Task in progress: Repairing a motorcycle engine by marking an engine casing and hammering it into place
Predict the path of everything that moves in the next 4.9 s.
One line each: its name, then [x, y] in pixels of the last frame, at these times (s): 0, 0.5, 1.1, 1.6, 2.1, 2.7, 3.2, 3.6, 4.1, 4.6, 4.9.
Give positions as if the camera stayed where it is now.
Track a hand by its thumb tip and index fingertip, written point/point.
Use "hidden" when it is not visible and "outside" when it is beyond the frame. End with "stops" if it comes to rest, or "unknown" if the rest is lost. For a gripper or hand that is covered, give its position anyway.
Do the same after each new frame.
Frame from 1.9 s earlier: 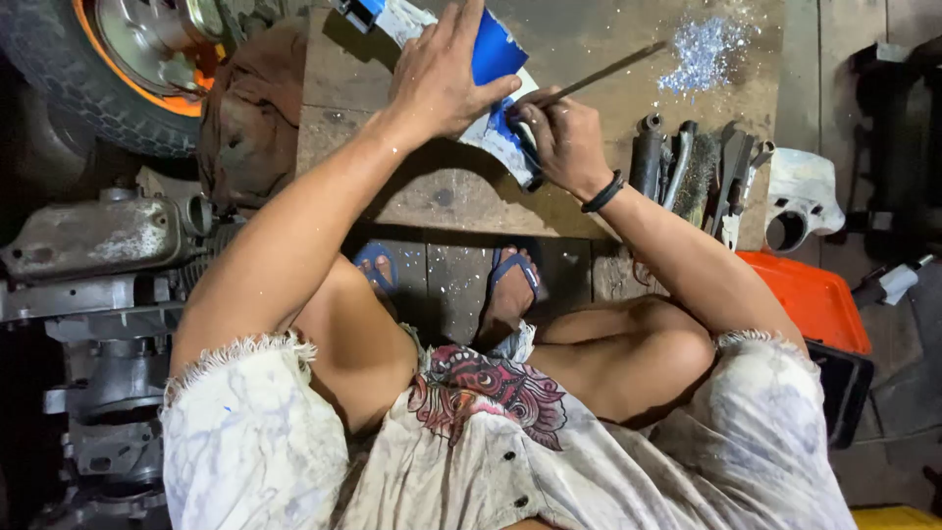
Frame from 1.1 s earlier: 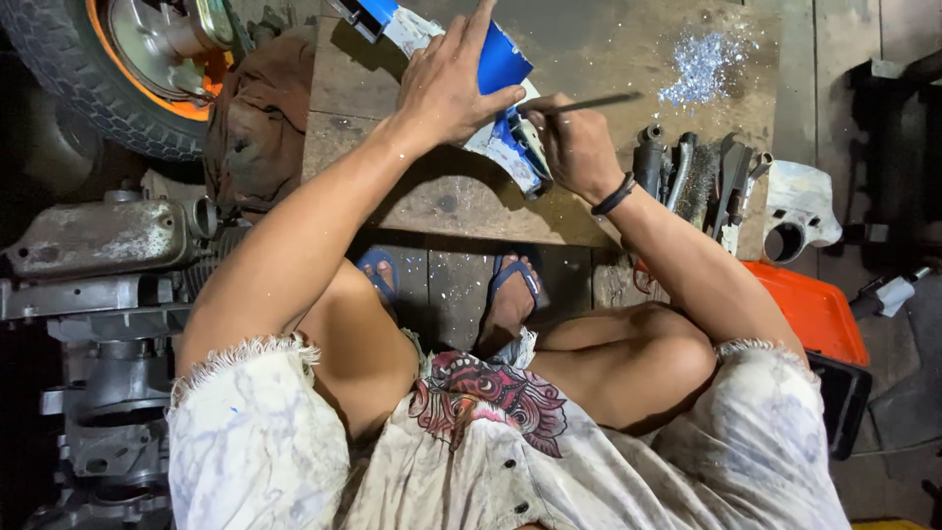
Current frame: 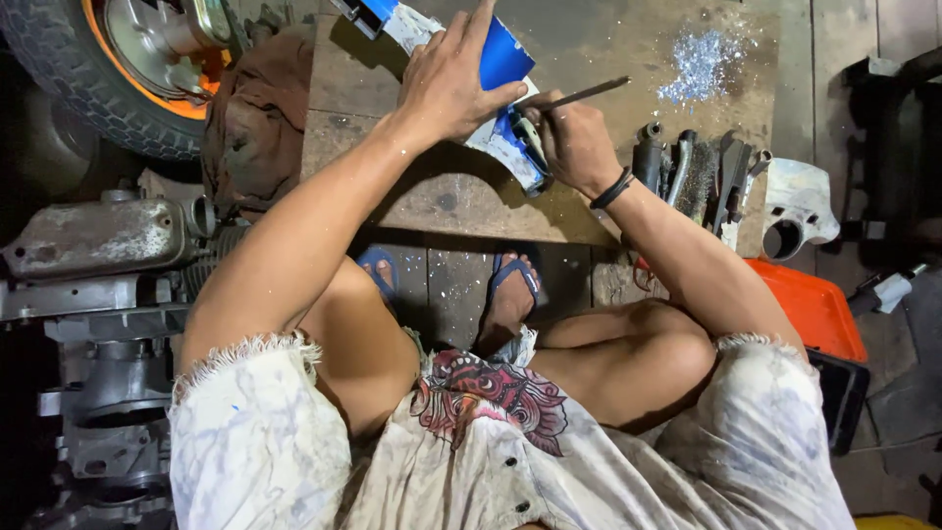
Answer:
thin metal file: [577, 96] [595, 88] [620, 117] [596, 146] [586, 157] [602, 139] [591, 143] [590, 142] [586, 143] [615, 117] [625, 110]
right hand: [541, 109]/[529, 110] [542, 101]/[540, 97] [550, 114]/[551, 115] [534, 132]/[531, 128] [529, 137]/[525, 132] [535, 131]/[535, 127] [533, 129]/[533, 123] [533, 132]/[533, 128] [530, 132]/[533, 128] [548, 116]/[550, 116] [562, 108]/[568, 116]

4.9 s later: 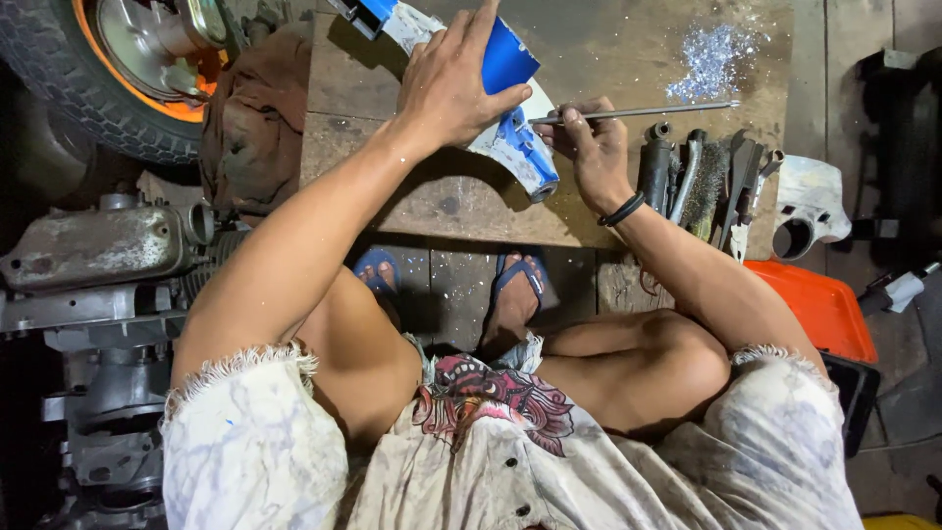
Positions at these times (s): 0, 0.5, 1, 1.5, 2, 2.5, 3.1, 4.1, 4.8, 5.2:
blue and white scooter headset casing: [493, 88] [495, 88] [494, 86] [495, 85] [500, 90] [492, 83] [507, 83] [508, 141] [470, 62] [461, 95]
thin metal file: [633, 112] [626, 109] [622, 110] [624, 108] [617, 111] [619, 111] [621, 113] [618, 96] [619, 103] [617, 88]
left hand: [527, 85]/outside [526, 85]/outside [527, 86]/outside [526, 85]/outside [527, 86]/outside [526, 87]/outside [527, 86]/outside [514, 87]/[505, 11] [507, 89]/outside [492, 101]/[471, 6]
right hand: [568, 111]/[573, 118] [559, 117]/[561, 120] [559, 115]/[555, 120] [559, 115]/[558, 120] [555, 119]/[554, 122] [555, 118]/[556, 121] [558, 119]/[551, 122] [589, 95]/[596, 95] [570, 101]/[575, 98] [589, 100]/[615, 110]

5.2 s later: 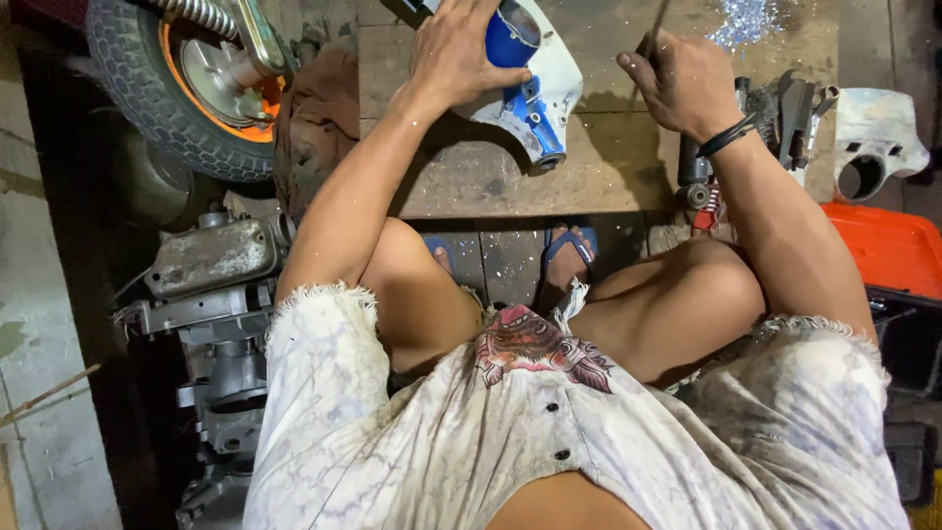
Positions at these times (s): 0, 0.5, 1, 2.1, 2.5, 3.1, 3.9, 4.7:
blue and white scooter headset casing: [518, 71] [506, 65] [479, 84] [424, 162] stops
thin metal file: [651, 41] [613, 59] [598, 101] stops
finned engine flywheel: hidden hidden hidden [277, 289] [277, 289] [233, 310] [228, 317] [226, 325]
left hand: [530, 74]/outside [507, 98]/outside [472, 131]/[455, 44] unknown
right hand: [624, 58]/[651, 63] [604, 104]/[631, 105] [597, 77]/[624, 75] unknown

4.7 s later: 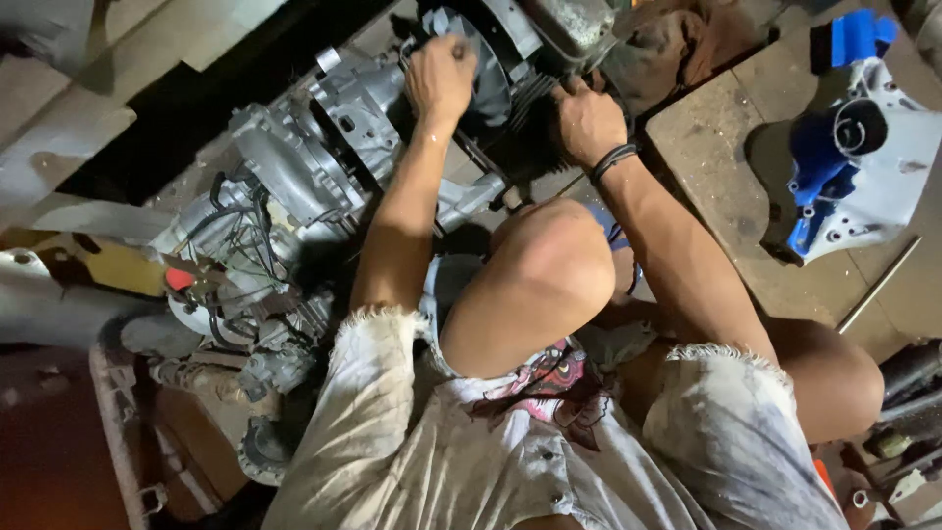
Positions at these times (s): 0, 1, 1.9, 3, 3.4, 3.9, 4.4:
worn grey metal airbox cover: [571, 22] [571, 22] [571, 22] outside [521, 3] outside outside
finned engine flywheel: [477, 68] [460, 57] [471, 67] [478, 83] stops
left hand: [470, 49]/[469, 45] [498, 116]/[495, 114] [472, 58]/[471, 59] [500, 20]/[489, 5] [492, 13]/outside [495, 10]/outside outside
right hand: [567, 113]/[558, 96] [549, 114]/[551, 87] [563, 102]/[566, 105] outside outside outside outside

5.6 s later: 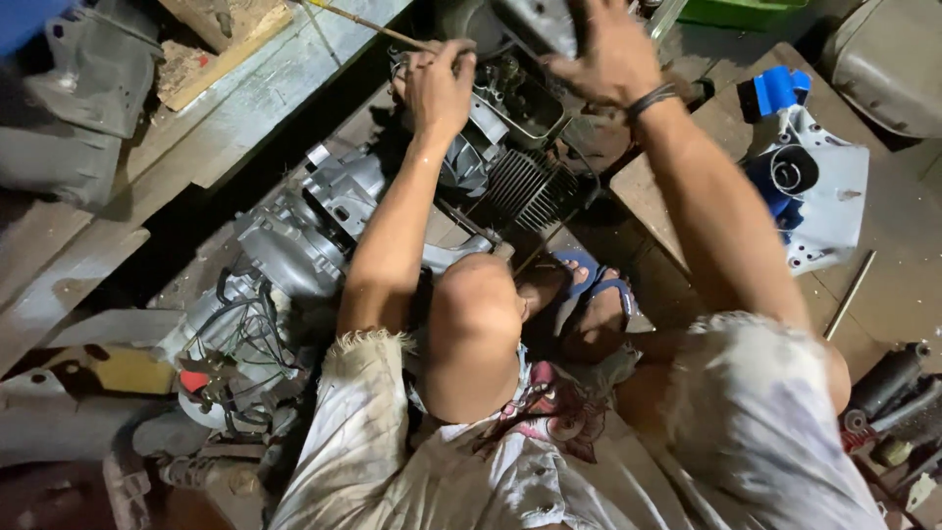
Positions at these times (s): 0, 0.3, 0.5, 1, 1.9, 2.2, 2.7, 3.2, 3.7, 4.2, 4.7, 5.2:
worn grey metal airbox cover: [542, 24] [659, 51] [666, 137] [661, 159] hidden hidden hidden [660, 150] stops
left hand: [475, 59]/[476, 49] [496, 56]/[494, 45] [508, 67]/[500, 49] [504, 73]/[501, 63] [463, 53]/[465, 42] [436, 54]/[436, 45] [452, 56]/[452, 48] [474, 90]/[475, 76] [493, 82]/[479, 69] [443, 53]/[447, 46] [434, 50]/[449, 39] [443, 58]/[447, 50]
right hand: [549, 62]/outside [661, 94]/[699, 13] [657, 155]/[694, 109] [636, 187]/[676, 126] [521, 47]/[497, 40] [500, 54]/[525, 66] [503, 58]/[530, 81] [497, 75]/[507, 75] [501, 50]/[507, 49] [508, 55]/[518, 67] [502, 59]/[519, 74] [497, 68]/[510, 66]

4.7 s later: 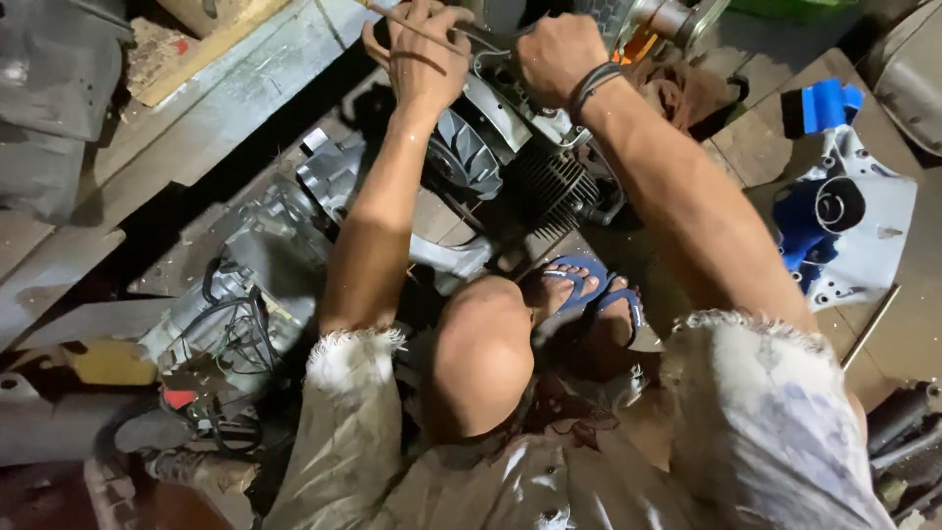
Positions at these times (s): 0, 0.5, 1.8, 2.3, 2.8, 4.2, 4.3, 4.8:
worn grey metal airbox cover: [712, 184] [712, 184] [712, 184] [712, 184] [718, 190] [703, 111] [655, 81] [538, 80]
left hand: [455, 35]/[473, 24] [465, 46]/[471, 38] [439, 56]/[428, 38] [470, 60]/[464, 46] [652, 128]/[646, 111] [564, 111]/[568, 87] [515, 74]/[520, 59] [453, 83]/[446, 76]
right hand: [530, 49]/[548, 66] [523, 59]/[538, 55] [529, 46]/[543, 61] [540, 53]/[548, 46] [740, 152]/[761, 137] [691, 90]/[697, 78] [634, 80]/[651, 45] [538, 114]/[564, 58]

